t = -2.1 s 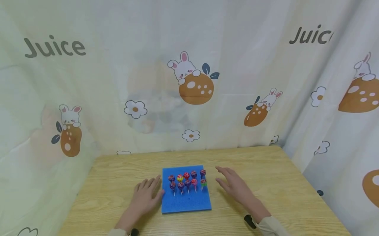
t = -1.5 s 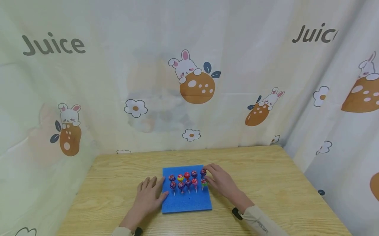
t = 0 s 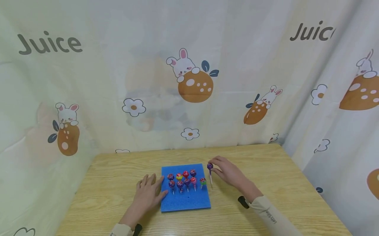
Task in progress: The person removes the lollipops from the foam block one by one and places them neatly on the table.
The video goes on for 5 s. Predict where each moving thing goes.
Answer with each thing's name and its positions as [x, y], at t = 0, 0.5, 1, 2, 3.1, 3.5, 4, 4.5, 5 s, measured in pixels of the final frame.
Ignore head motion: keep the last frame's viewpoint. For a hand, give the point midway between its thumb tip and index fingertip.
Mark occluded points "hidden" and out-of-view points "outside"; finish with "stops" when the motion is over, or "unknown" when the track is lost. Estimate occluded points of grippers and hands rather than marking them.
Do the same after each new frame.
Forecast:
purple lollipop: [210, 168] [213, 175] [215, 180] stops
right hand: [215, 165] [218, 171] [220, 176] [219, 173] [213, 167] [210, 173] [208, 180] stops

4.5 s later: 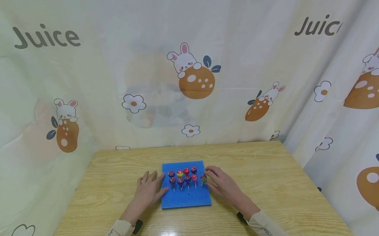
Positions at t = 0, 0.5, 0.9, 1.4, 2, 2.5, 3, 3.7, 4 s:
green lollipop: [204, 179] [203, 179] [204, 177] [204, 175] [206, 175] [211, 175] [216, 174] [221, 176] [221, 176]
right hand: [210, 177] [209, 177] [210, 175] [210, 172] [211, 173] [216, 172] [222, 170] [226, 173] [225, 172]

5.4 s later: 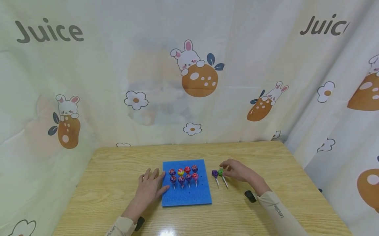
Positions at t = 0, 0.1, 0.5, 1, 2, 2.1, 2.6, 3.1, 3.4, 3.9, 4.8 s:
purple lollipop: [195, 169] [195, 169] [195, 169] [195, 169] [195, 169] [195, 169] [195, 169] [195, 168] [195, 166] [199, 166] [208, 173]
right hand: [226, 168] [226, 167] [223, 167] [218, 167] [202, 167] [201, 167] [200, 167] [200, 167] [201, 164] [203, 164] [213, 170]

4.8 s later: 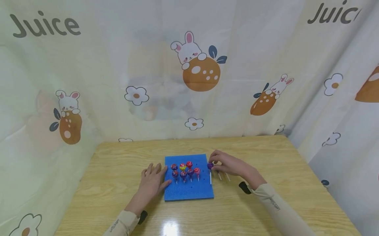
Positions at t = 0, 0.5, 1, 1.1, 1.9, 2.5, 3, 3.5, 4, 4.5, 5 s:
purple lollipop: [210, 168] [217, 165] [225, 161] [227, 161] [230, 168] stops
right hand: [216, 165] [222, 162] [230, 159] [232, 158] [234, 165] [232, 163] [232, 162] [229, 161] [220, 163] [210, 167] [202, 168]

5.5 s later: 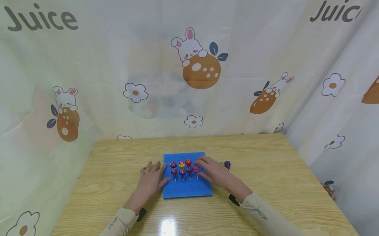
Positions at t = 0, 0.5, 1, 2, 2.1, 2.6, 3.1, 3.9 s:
pink lollipop: [196, 170] [196, 169] [196, 167] [201, 170] [202, 169] [206, 170] [210, 169] [224, 163]
right hand: [202, 168] [201, 168] [201, 165] [206, 167] [207, 167] [210, 167] [214, 166] [229, 160]

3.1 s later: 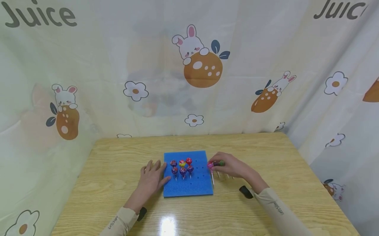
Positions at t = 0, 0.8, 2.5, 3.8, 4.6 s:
pink lollipop: [211, 168] [225, 161] [236, 165] hidden hidden
right hand: [215, 165] [229, 158] [238, 162] [235, 157] [224, 157]

